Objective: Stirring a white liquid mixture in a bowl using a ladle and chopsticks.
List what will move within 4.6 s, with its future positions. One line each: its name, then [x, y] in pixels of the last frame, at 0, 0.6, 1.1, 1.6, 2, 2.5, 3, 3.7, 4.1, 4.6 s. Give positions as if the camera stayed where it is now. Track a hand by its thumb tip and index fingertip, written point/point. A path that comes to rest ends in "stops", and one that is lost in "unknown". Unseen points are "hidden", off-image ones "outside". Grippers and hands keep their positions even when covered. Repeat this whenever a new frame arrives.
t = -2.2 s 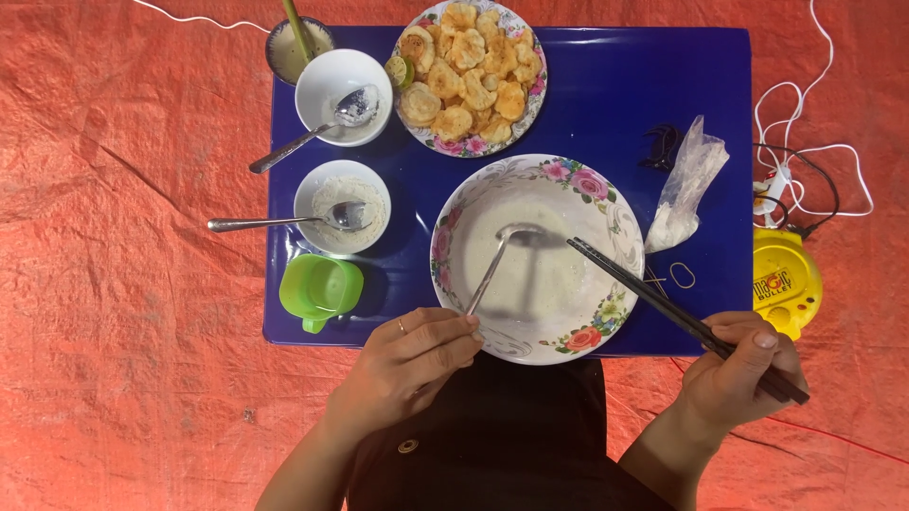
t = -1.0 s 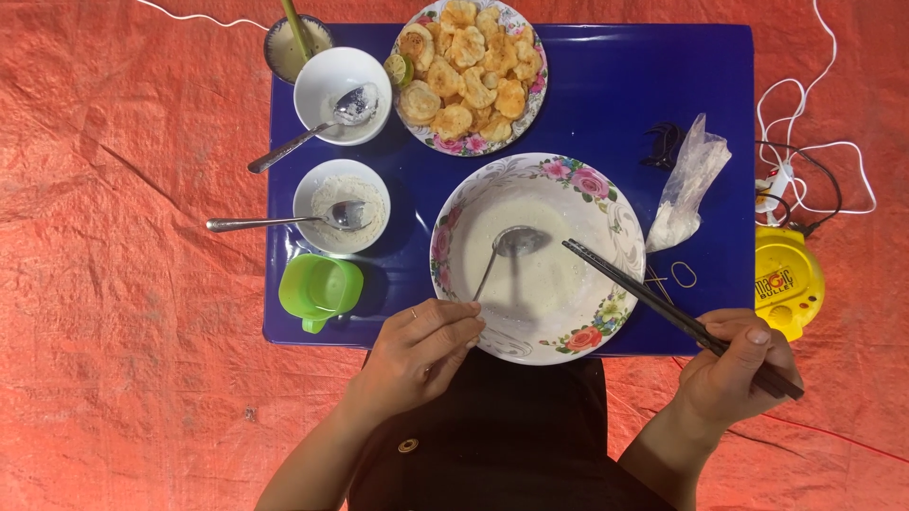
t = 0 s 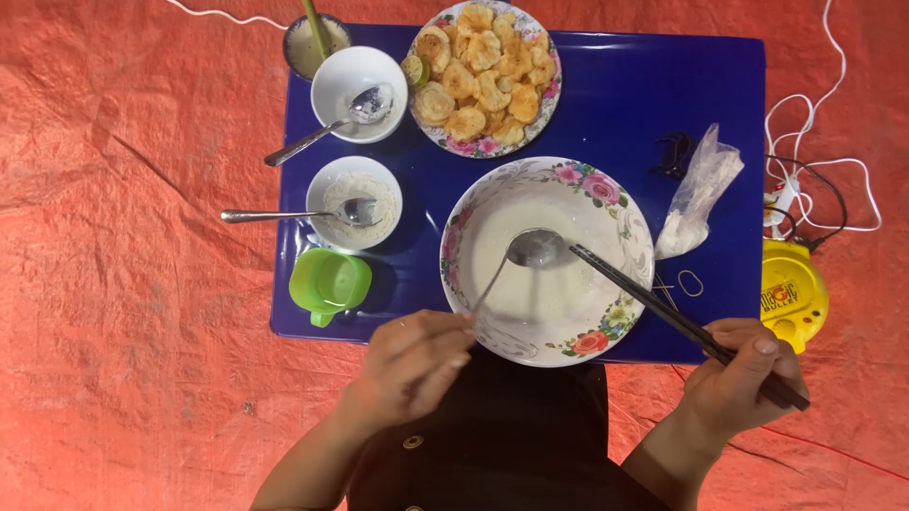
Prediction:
metal ladle: [503, 264] [320, 230] [330, 231] [337, 232] [335, 234] [328, 228] [480, 246] [493, 252] [504, 268] [508, 249]
pair of black chopsticks: [687, 325] [685, 327] [686, 327] [685, 327] [685, 327] [683, 327] [670, 325] [668, 324] [662, 327] [620, 331]
left hand: [458, 357]/[470, 340] [297, 286]/[306, 279] [331, 276]/[340, 272] [341, 275]/[348, 269] [338, 278]/[343, 272] [321, 292]/[325, 279] [470, 324]/[468, 310] [474, 307]/[476, 298] [477, 306]/[479, 303] [488, 299]/[491, 305]
right hand: [769, 338]/[731, 347] [765, 336]/[725, 345] [765, 335]/[727, 347] [764, 337]/[724, 346] [764, 337]/[724, 346] [761, 336]/[724, 346] [742, 330]/[703, 342] [737, 325]/[698, 338] [723, 325]/[690, 336] [665, 313]/[641, 331]

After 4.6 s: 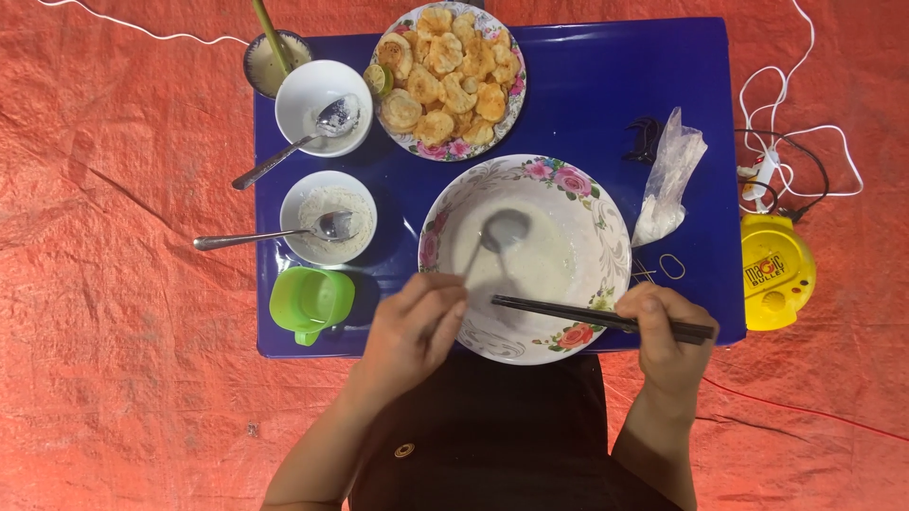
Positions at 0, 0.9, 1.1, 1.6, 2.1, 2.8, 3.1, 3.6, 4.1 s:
metal ladle: [477, 247] [458, 244] [478, 269] [452, 244] [491, 246] [474, 234] [457, 248] [480, 231] [495, 263]
pair of black chopsticks: [602, 318] [643, 314] [635, 322] [654, 307] [611, 309] [627, 313] [656, 306] [620, 308] [618, 317]
left hand: [462, 299]/[467, 305] [436, 292]/[443, 287] [449, 307]/[454, 305] [435, 289]/[440, 284] [474, 297]/[481, 300] [456, 292]/[460, 281] [432, 283]/[438, 289] [464, 294]/[469, 283] [467, 306]/[475, 302]
right hand: [644, 295]/[624, 316] [693, 296]/[669, 311] [683, 306]/[657, 321] [707, 290]/[685, 306] [645, 290]/[629, 316] [667, 295]/[647, 305] [704, 284]/[682, 302] [657, 293]/[639, 305] [653, 300]/[636, 316]

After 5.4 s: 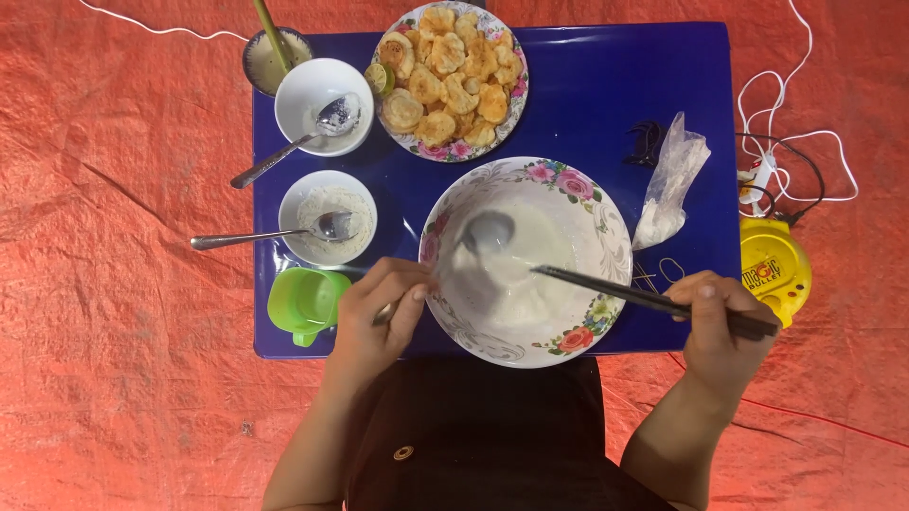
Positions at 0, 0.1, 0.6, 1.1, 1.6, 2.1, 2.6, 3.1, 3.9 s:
metal ladle: [454, 248] [472, 236] [511, 257] [484, 254] [483, 229] [511, 246] [469, 281] [439, 281] [458, 283]
pair of black chopsticks: [655, 299] [620, 301] [598, 319] [644, 308] [631, 302] [610, 311] [636, 287] [645, 267] [643, 264]
left hand: [423, 288]/[434, 289] [450, 294]/[456, 282] [481, 313]/[486, 307] [459, 301]/[461, 295] [463, 285]/[468, 276] [489, 311]/[492, 304] [462, 344]/[455, 340] [423, 339]/[422, 339] [435, 334]/[436, 334]
right hand: [705, 282]/[680, 298] [660, 287]/[642, 296] [627, 301]/[615, 320] [692, 289]/[669, 305] [673, 287]/[653, 297] [642, 296]/[630, 313] [680, 271]/[658, 284] [685, 252]/[664, 264] [687, 248]/[665, 260]

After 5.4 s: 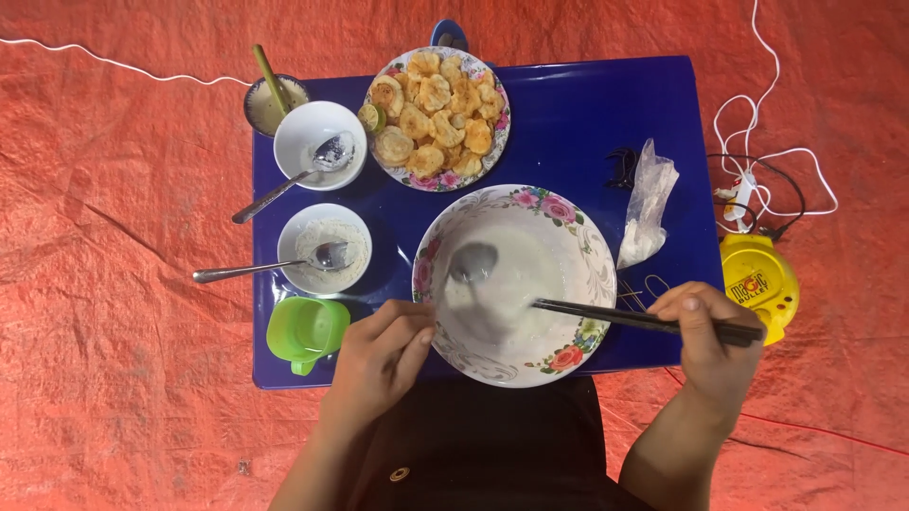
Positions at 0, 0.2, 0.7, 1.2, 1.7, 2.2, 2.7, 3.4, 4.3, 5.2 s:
metal ladle: [445, 280] [494, 290] [455, 288] [458, 272] [452, 271] [455, 263] [492, 332] [449, 266] [488, 338] [447, 312]
pair of black chopsticks: [648, 321] [608, 334] [638, 318] [618, 326] [626, 334] [639, 314] [659, 327] [668, 333] [663, 327] [632, 321]
left hand: [427, 330]/[432, 329] [473, 355]/[472, 352] [431, 330]/[433, 332] [466, 324]/[457, 331] [456, 326]/[447, 326] [464, 328]/[456, 322] [462, 345]/[466, 364] [461, 350]/[454, 337] [466, 433]/[474, 423] [445, 372]/[441, 371]
right hand: [687, 294]/[661, 315] [634, 310]/[619, 334] [680, 290]/[657, 311] [657, 301]/[635, 325] [664, 316]/[644, 330] [676, 299]/[658, 312] [698, 317]/[678, 329] [722, 325]/[693, 335] [734, 330]/[696, 338] [676, 323]/[651, 330]

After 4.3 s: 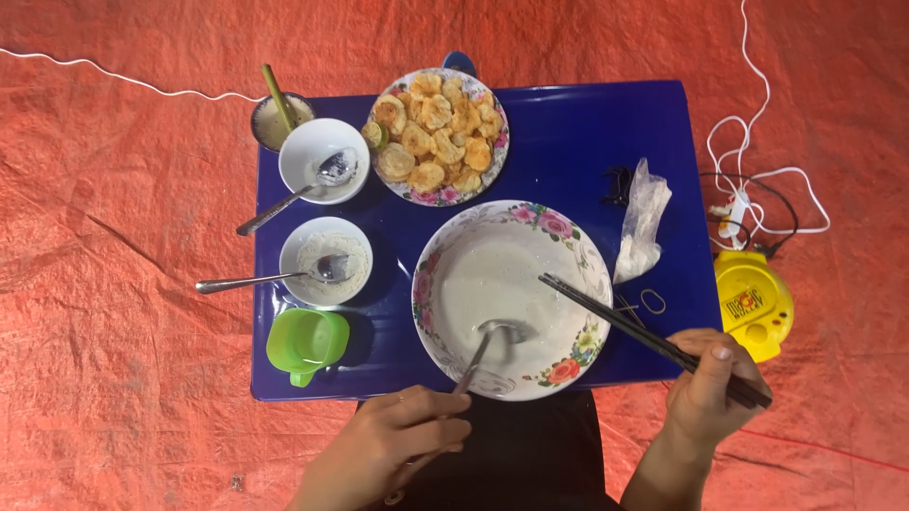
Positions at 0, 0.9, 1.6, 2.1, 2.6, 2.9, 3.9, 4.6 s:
metal ladle: [481, 348] [442, 323] [462, 335] [515, 311] [469, 338] [501, 308] [459, 274] [502, 292]
pair of black chopsticks: [653, 339] [622, 333] [615, 338] [628, 340] [629, 339] stops
left hand: [459, 442]/[467, 432] [439, 382]/[436, 381] [432, 380]/[436, 380] [496, 373]/[498, 361] [458, 401]/[456, 394] [485, 371]/[486, 358] [453, 347]/[452, 336] [490, 364]/[489, 350]
right hand: [720, 342]/[685, 350] [664, 335]/[641, 342] [643, 340]/[628, 351] [657, 345]/[641, 354] [661, 343]/[643, 353] [658, 346]/[642, 353] [669, 347]/[650, 351] [665, 347]/[649, 356]

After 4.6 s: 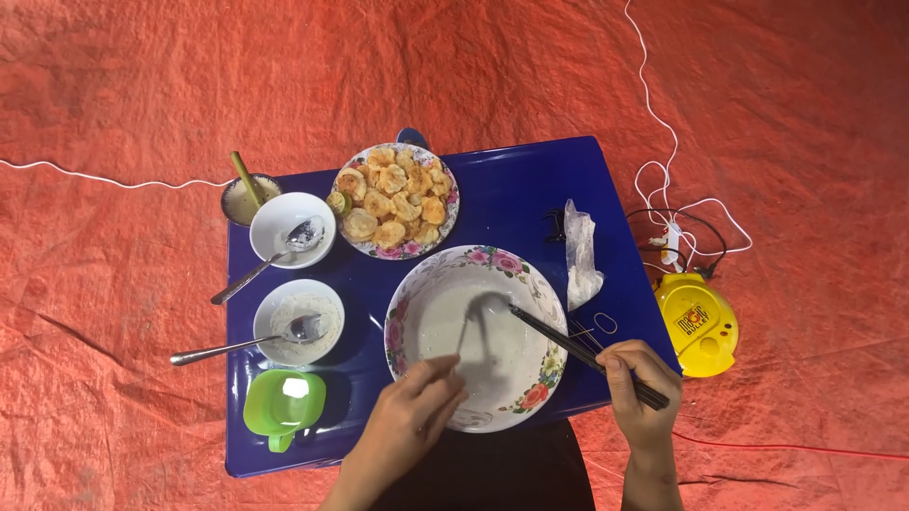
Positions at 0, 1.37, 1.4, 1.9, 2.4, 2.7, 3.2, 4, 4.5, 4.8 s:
metal ladle: [464, 325] [409, 378] [416, 384] [427, 320] [451, 377] [423, 334] [449, 380] [448, 386] [408, 361] [459, 367]
left hand: [462, 394]/[459, 380] [425, 430]/[418, 433] [428, 436]/[422, 436] [440, 384]/[432, 380] [458, 434]/[449, 432] [443, 394]/[432, 392] [462, 439]/[450, 437] [460, 442]/[450, 437] [438, 417]/[422, 422] [466, 430]/[459, 422]
right hand: [612, 355]/[602, 366] [608, 344]/[597, 355] [608, 343]/[597, 355] [624, 353]/[612, 363] [606, 348]/[597, 356] [625, 349]/[612, 353] [620, 346]/[610, 353] [620, 346]/[609, 350] [627, 345]/[614, 351] [608, 348]/[598, 359]

